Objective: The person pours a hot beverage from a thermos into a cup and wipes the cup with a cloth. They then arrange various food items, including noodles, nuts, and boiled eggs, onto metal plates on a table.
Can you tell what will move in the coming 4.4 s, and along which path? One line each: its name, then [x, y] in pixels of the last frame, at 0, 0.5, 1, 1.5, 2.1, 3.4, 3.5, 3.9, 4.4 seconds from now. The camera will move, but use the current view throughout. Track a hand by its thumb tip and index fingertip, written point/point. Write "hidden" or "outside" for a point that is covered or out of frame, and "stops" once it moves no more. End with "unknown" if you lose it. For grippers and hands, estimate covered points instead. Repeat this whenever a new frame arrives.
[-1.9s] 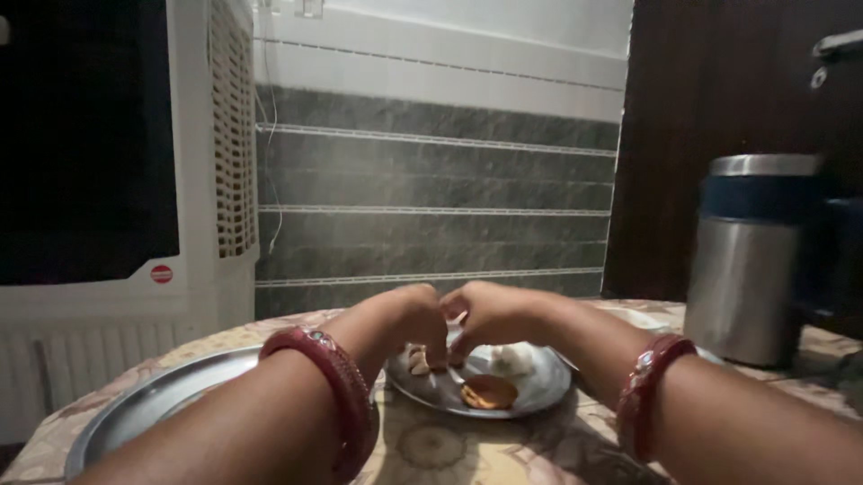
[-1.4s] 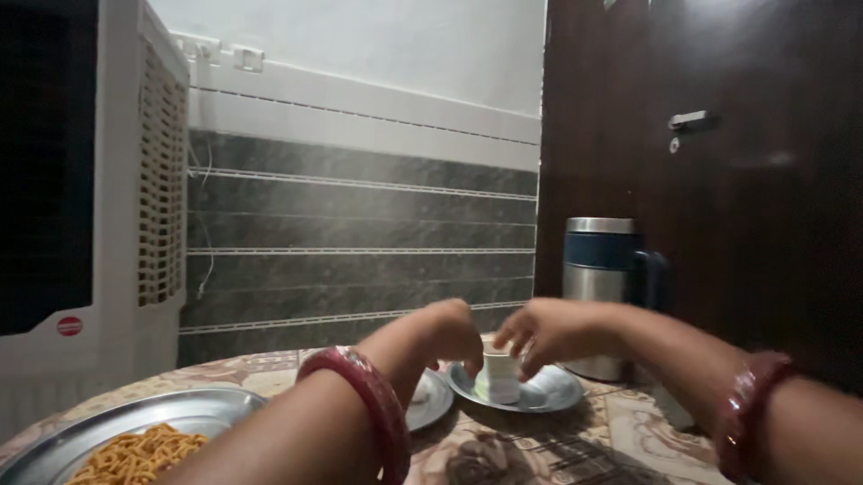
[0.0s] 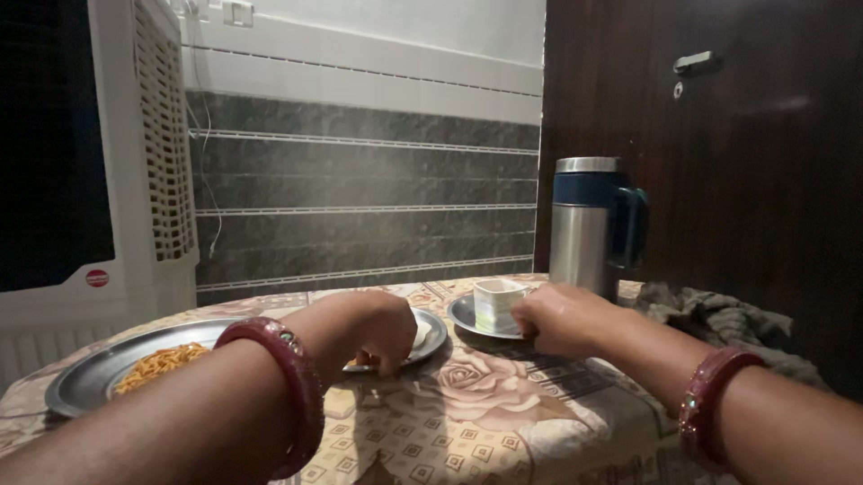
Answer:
grey-green cleaning cloth: [715, 327] [715, 327] [715, 327] [715, 327] [715, 327] [805, 337] [792, 316] [716, 367] [743, 406]
left hand: [378, 378]/[384, 369] [363, 341]/[370, 326] [190, 406]/[192, 386] [173, 402]/[172, 386] [391, 327]/[389, 322] [621, 338]/[620, 334] [624, 328]/[622, 322] [622, 343]/[604, 337] [631, 304]/[598, 282]
right hand: [543, 340]/[533, 334] [458, 343]/[436, 321] [276, 398]/[265, 384] [225, 392]/[213, 386] [435, 307]/[409, 304] [749, 315]/[764, 306] [731, 288]/[745, 285] [683, 368]/[649, 332] [639, 356]/[625, 330]

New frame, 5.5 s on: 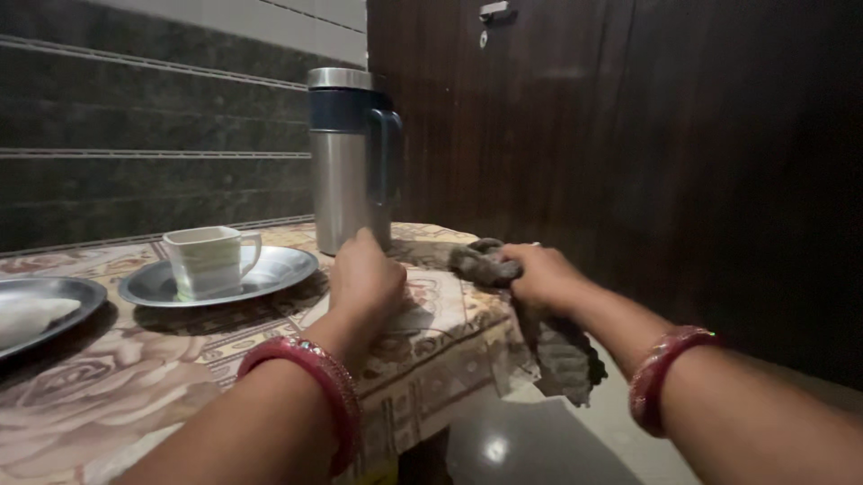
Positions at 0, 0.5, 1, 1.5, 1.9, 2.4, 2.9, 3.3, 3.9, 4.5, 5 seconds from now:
grey-green cleaning cloth: [537, 317] [480, 331] [519, 304] [501, 327] [382, 226] [420, 204] [408, 231] [348, 228] stops
left hand: [384, 260]/[373, 245] [383, 253]/[372, 219] [391, 246]/[397, 231] [297, 196]/[310, 194] [427, 213]/[410, 127] [398, 194]/[402, 185] [324, 199]/[323, 196] [299, 191]/[303, 199] [261, 200]/[275, 196] [248, 197]/[267, 203] [248, 189]/[266, 198]
right hand: [517, 282]/[497, 257] [421, 297]/[422, 284] [497, 258]/[474, 227] [460, 292]/[426, 278] [385, 155]/[378, 148] [404, 216]/[409, 174] [429, 239]/[399, 204] [295, 244]/[291, 241] [309, 270]/[303, 264] [294, 290]/[299, 277] [316, 271]/[313, 275]

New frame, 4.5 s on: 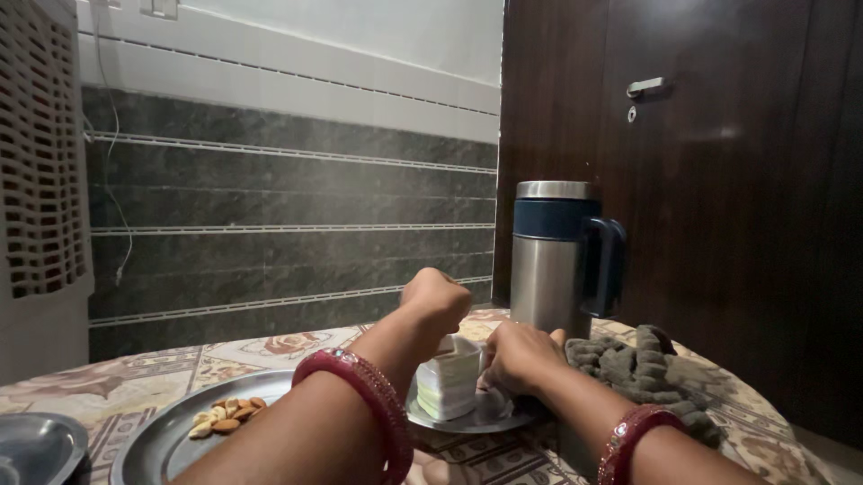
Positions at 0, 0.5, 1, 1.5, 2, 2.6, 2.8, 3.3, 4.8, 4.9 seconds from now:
grey-green cleaning cloth: [634, 377] [634, 377] [634, 377] [634, 377] [634, 377] [622, 379] [681, 364] [687, 344] [689, 373] [689, 373]
steel thermos with blue handle: [554, 267] [554, 267] [554, 267] [554, 267] [554, 267] [554, 267] [554, 267] [554, 267] [574, 278] [571, 276]
left hand: [455, 300]/[466, 304] [460, 295]/[470, 301] [599, 300]/[599, 305] [770, 386]/[746, 384] [661, 342]/[651, 339] [548, 324]/[542, 319] [560, 331]/[555, 331] [587, 337]/[582, 344] [562, 313]/[549, 304] [554, 311]/[546, 310]
right hand: [486, 389]/[490, 376] [505, 371]/[501, 374] [700, 318]/[700, 315] outside [729, 391]/[716, 325] [577, 386]/[564, 357] [681, 385]/[658, 359] [650, 366]/[653, 341] [613, 298]/[622, 283] [604, 303]/[618, 285]

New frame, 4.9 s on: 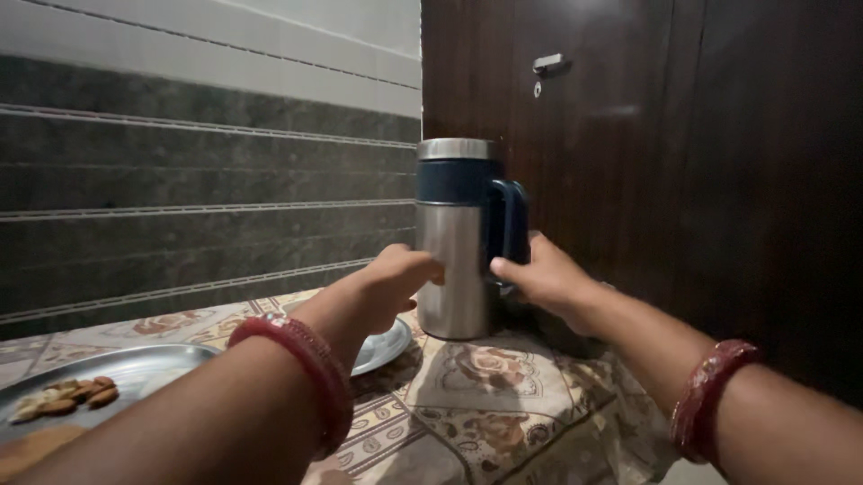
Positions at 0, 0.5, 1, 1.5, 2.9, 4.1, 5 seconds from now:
left hand: [442, 274]/[440, 274] [308, 309]/[310, 310] [240, 401]/[255, 373] [231, 403]/[235, 389] outside outside outside
right hand: [489, 263]/[506, 245] [408, 344]/[411, 337] [349, 361]/[345, 356] [360, 382]/[353, 366] outside [76, 448]/[79, 435] [112, 412]/[119, 390]

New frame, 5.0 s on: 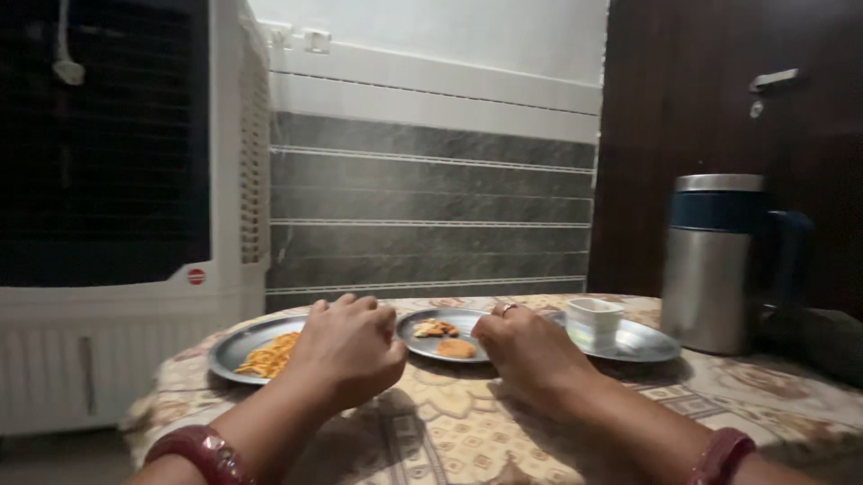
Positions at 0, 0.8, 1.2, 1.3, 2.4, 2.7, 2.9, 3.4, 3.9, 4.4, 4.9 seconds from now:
small steel saucer plate: [612, 339] [606, 337] [611, 340] [612, 339] [599, 328] stops
pile of orange noodles: [272, 356] [272, 356] [272, 356] [272, 356] [272, 356] [272, 356] [272, 356] [272, 356] [272, 356] [272, 356] [318, 350]
left hand: [398, 344]/[381, 346] [593, 370]/[589, 356] [588, 358]/[590, 352] [589, 356]/[589, 351] [458, 343]/[462, 339] [445, 377]/[447, 356] [454, 380]/[459, 357] [448, 377]/[464, 353] [453, 367]/[468, 346] [308, 301]/[298, 313] [324, 314]/[304, 333]
right hand: [481, 344]/[476, 332] [662, 347]/[660, 353] [654, 342]/[651, 349] [654, 341]/[652, 348] [544, 330]/[534, 324] [528, 355]/[518, 341] [517, 374]/[504, 353] [520, 368]/[513, 357] [525, 360]/[517, 354] [397, 331]/[384, 319] [325, 366]/[342, 345]

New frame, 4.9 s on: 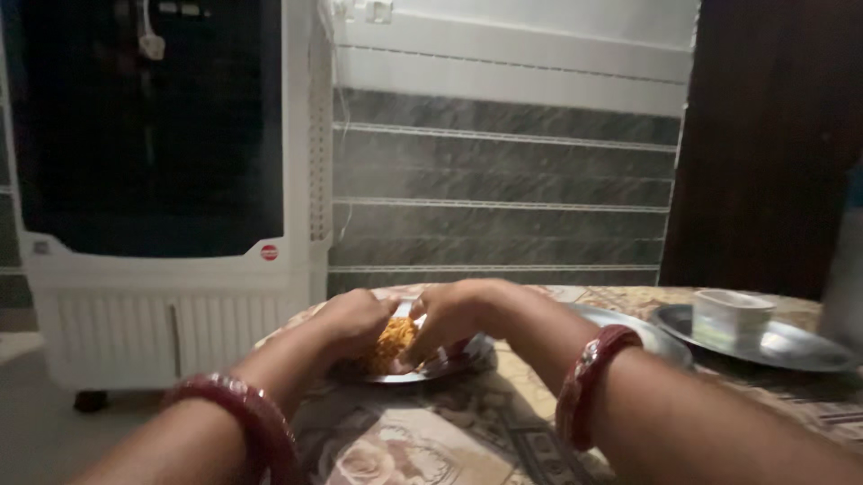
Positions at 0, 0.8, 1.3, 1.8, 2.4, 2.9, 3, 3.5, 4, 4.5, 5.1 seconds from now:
pile of orange noodles: [391, 344] [377, 355] [377, 355] [376, 346] [364, 344] [371, 343] [373, 350] [366, 346] [372, 351] [368, 350] [373, 344]
left hand: [396, 305]/[375, 324] [387, 293]/[370, 306] [371, 311]/[365, 317] [344, 374]/[340, 360] [327, 362]/[332, 308] [325, 355]/[326, 334] [341, 349]/[336, 338] [335, 312]/[340, 326] [400, 308]/[388, 323] [358, 339]/[337, 313] [371, 344]/[346, 337]
right hand: [402, 364]/[416, 340] [409, 309]/[403, 302] [387, 304]/[387, 312] [392, 373]/[401, 321] [390, 367]/[390, 308] [400, 356]/[395, 313] [400, 342]/[388, 302] [419, 327]/[413, 335] [422, 331]/[416, 332] [403, 366]/[423, 320] [393, 345]/[392, 309]

